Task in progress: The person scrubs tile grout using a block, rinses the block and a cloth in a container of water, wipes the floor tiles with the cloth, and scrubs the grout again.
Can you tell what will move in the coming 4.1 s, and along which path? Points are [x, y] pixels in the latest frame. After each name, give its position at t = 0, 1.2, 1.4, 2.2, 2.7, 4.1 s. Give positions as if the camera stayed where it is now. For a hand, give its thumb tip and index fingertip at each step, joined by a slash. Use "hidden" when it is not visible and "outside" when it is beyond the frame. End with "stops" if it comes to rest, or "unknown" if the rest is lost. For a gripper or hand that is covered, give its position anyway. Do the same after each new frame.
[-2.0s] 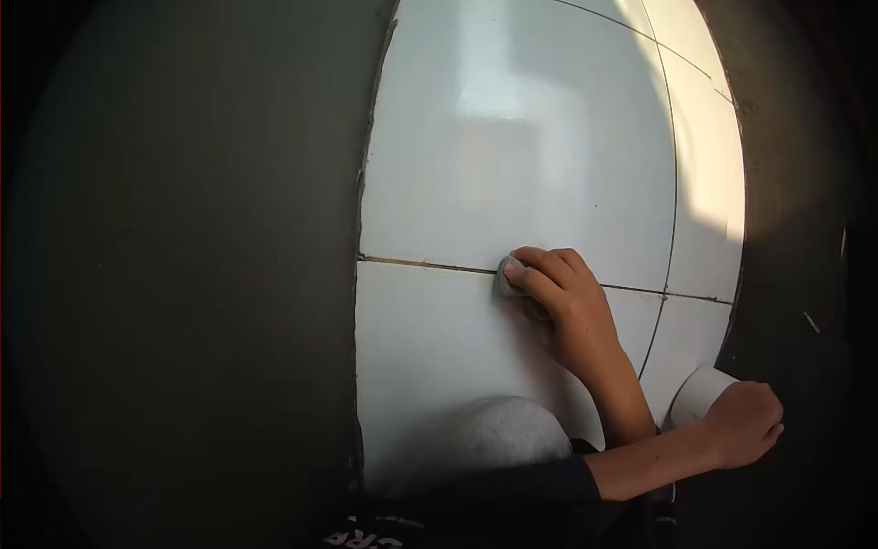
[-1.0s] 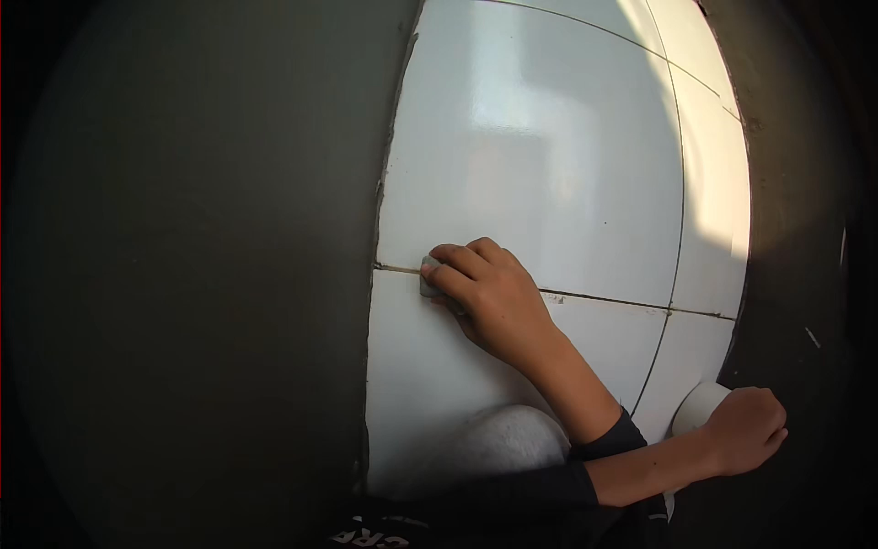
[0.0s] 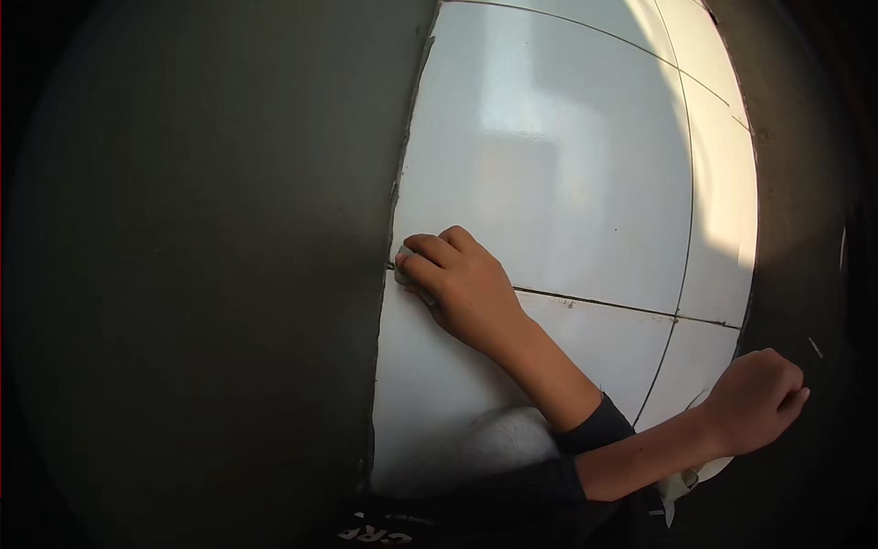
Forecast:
small grey-wrapped scrubbing block: [406, 269] [445, 281] [474, 284] [444, 276] [442, 276] [417, 269]
left hand: [806, 404]/[780, 411] [752, 426]/[686, 482] [728, 343]/[686, 445] [705, 255]/[689, 352] [720, 267]/[698, 361] [734, 283]/[706, 375]
right hand: [421, 277]/[411, 268] [456, 296]/[445, 276] [483, 303]/[472, 279] [455, 289]/[443, 271] [457, 288]/[443, 269] [438, 280]/[423, 264]

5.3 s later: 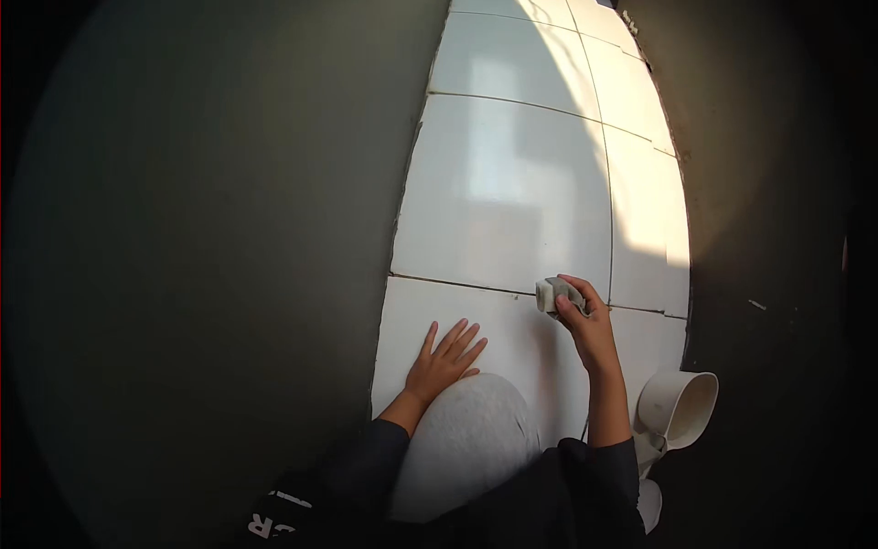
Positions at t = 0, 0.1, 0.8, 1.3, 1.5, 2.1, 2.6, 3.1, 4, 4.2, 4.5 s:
small grey-wrapped scrubbing block: [554, 295] [520, 291] [462, 282] [436, 279] [467, 284] [467, 283] [452, 280] [436, 278] [399, 277] [461, 283] [435, 280]
right hand: [561, 293]/[561, 278] [527, 286]/[527, 271] [467, 294]/[458, 273] [439, 291]/[433, 271] [469, 294]/[463, 273] [468, 293]/[462, 273] [451, 291]/[445, 272] [439, 289]/[433, 270] [401, 286]/[393, 269] [466, 296]/[457, 277] [436, 291]/[431, 273]

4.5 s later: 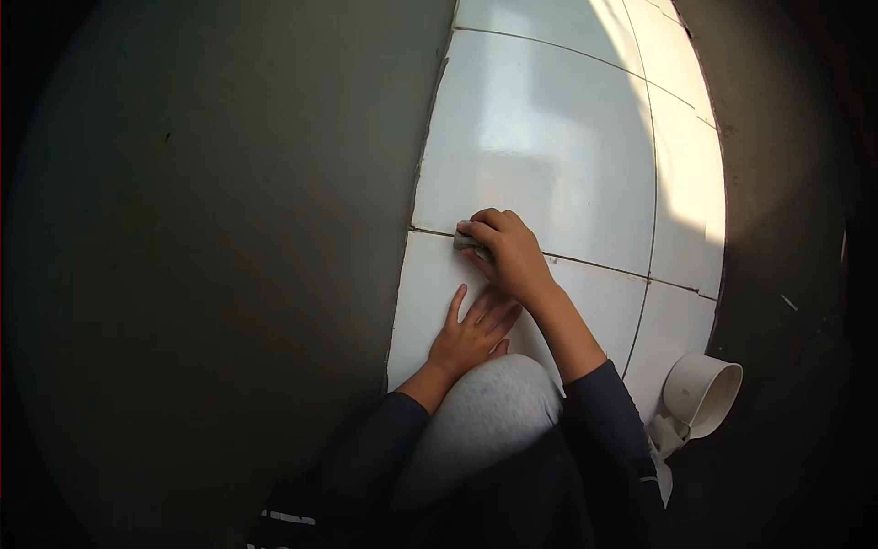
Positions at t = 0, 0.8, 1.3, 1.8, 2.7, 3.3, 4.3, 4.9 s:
small grey-wrapped scrubbing block: [468, 239] [503, 243] [487, 241] [537, 251] [627, 276] [635, 282] [627, 278] [624, 279]
right hand: [468, 252]/[464, 230] [510, 257]/[503, 234] [492, 255]/[487, 231] [538, 267]/[537, 243] [627, 285]/[629, 266] [628, 285]/[637, 270] [620, 279]/[630, 272] [616, 281]/[628, 273]

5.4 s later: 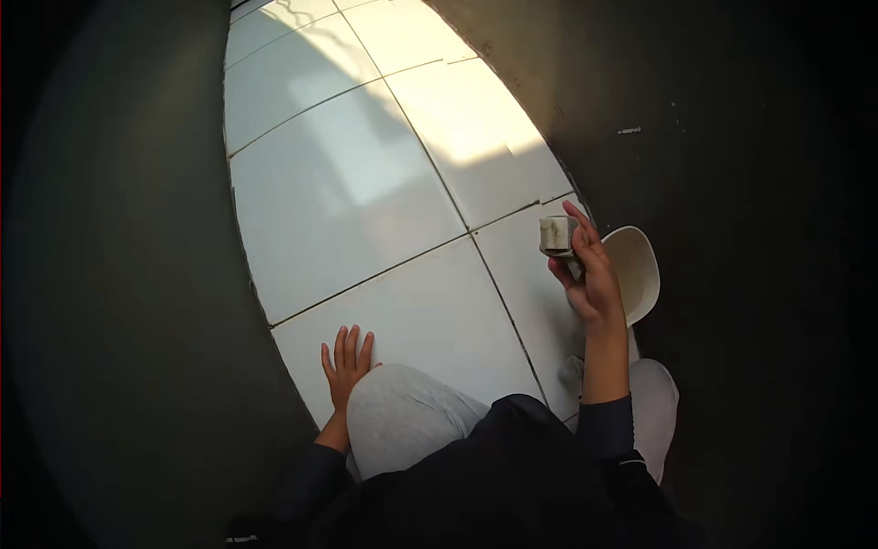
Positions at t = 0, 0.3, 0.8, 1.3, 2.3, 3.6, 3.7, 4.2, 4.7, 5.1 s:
small grey-wrapped scrubbing block: [560, 237] [637, 267] [630, 272] [625, 275] [534, 220] [540, 203] [530, 208] [535, 203] [527, 208] [522, 208]
left hand: [384, 364]/[369, 334] [377, 360]/[364, 332] [415, 350]/[432, 322] [412, 349]/[432, 322] [409, 342]/[434, 318] [411, 335]/[434, 313] stops
right hand: [578, 226]/[565, 208] [631, 273]/[634, 252] [625, 283]/[626, 261] [618, 289]/[616, 265] [524, 218]/[535, 208] [532, 208]/[538, 192] [528, 209]/[534, 191] [523, 212]/[526, 193] [521, 211]/[524, 192] [516, 212]/[518, 195]

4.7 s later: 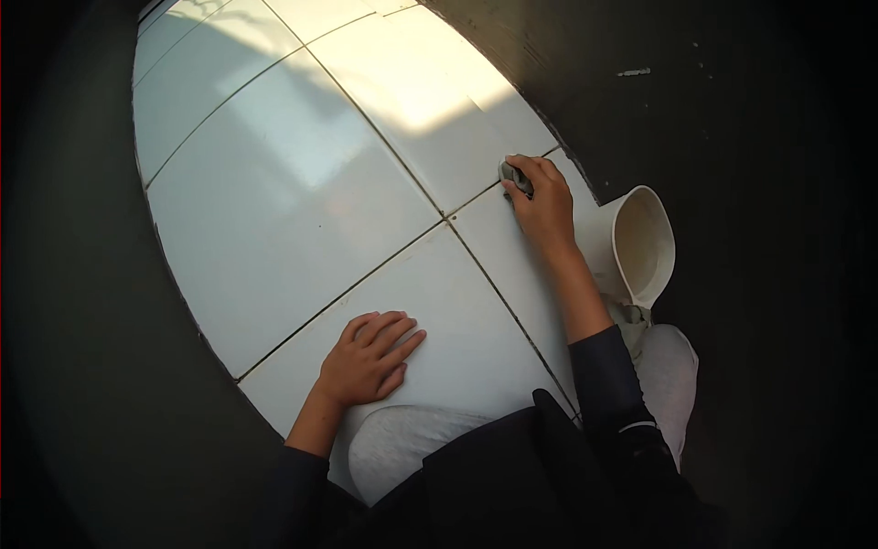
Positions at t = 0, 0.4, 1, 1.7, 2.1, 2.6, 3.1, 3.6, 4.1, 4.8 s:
small grey-wrapped scrubbing block: [514, 178] [509, 180] [484, 194] [480, 200] [455, 214] [493, 195] [460, 214] [490, 193] [462, 214] [487, 196]
right hand: [507, 184]/[509, 160] [501, 186]/[501, 164] [466, 211]/[464, 186] [469, 210]/[467, 186] [452, 225]/[444, 200] [483, 203]/[481, 178] [459, 223]/[453, 198] [478, 206]/[474, 181] [464, 221]/[457, 196] [490, 202]/[484, 178]

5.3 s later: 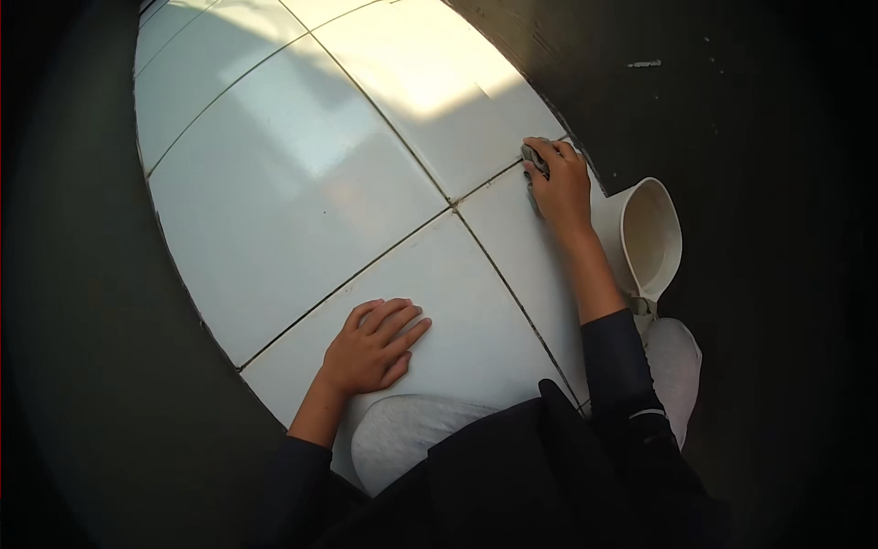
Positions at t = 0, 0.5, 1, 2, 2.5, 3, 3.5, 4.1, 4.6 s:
small grey-wrapped scrubbing block: [535, 161] [505, 177] [530, 159] [515, 168] [534, 152] [518, 166] [534, 150] stops
right hand: [525, 171]/[520, 145] [509, 181]/[502, 157] [521, 168]/[514, 145] [515, 176]/[507, 153] [529, 159]/[523, 137] [522, 168]/[516, 146] [530, 158]/[526, 135] [525, 164]/[521, 143] [524, 166]/[520, 145]

